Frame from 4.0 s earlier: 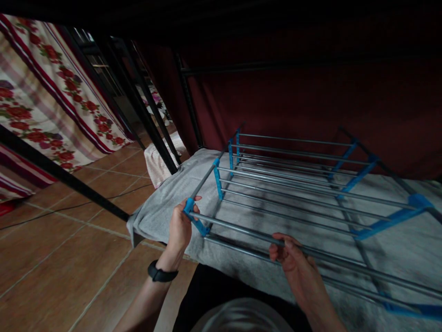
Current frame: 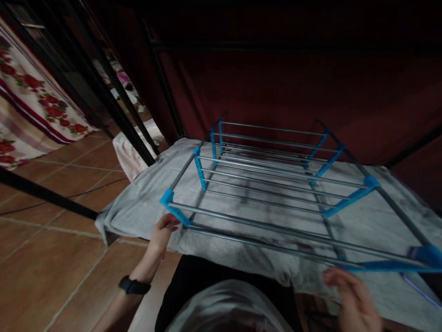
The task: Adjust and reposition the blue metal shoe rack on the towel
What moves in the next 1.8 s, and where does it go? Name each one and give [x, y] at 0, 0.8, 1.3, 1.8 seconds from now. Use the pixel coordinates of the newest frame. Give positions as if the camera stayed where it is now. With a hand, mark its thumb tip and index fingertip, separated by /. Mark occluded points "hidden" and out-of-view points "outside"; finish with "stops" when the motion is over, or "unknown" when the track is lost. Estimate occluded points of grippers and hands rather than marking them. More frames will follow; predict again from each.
left hand: [178, 221]/[176, 218] [192, 228]/[191, 223] [182, 214]/[184, 210] [204, 195]/[206, 186]

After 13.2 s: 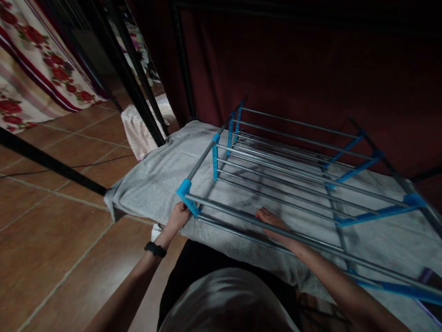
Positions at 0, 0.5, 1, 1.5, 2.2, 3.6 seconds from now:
left hand: [197, 206]/[198, 207] [193, 211]/[194, 210] [195, 216]/[196, 210] [200, 215]/[199, 213] stops
right hand: [260, 220]/[257, 220] [257, 219]/[254, 219] [242, 234]/[235, 232] [244, 233]/[235, 229] [243, 233]/[233, 227] [240, 232]/[233, 225]

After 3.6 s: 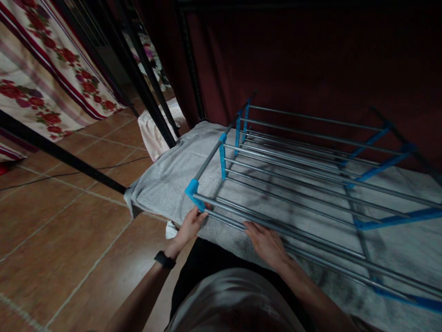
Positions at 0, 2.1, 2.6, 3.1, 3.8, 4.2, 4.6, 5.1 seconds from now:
blue and metal shoe rack: [286, 182] [295, 170] [294, 172] [293, 178] [286, 176] [285, 170] [289, 171] [291, 170]
right hand: [248, 232]/[241, 225] [247, 231]/[251, 226] [247, 229]/[252, 229] [254, 236]/[253, 226] [394, 313]/[403, 307] [380, 297]/[376, 280] [385, 296]/[373, 279] [384, 299]/[370, 279]

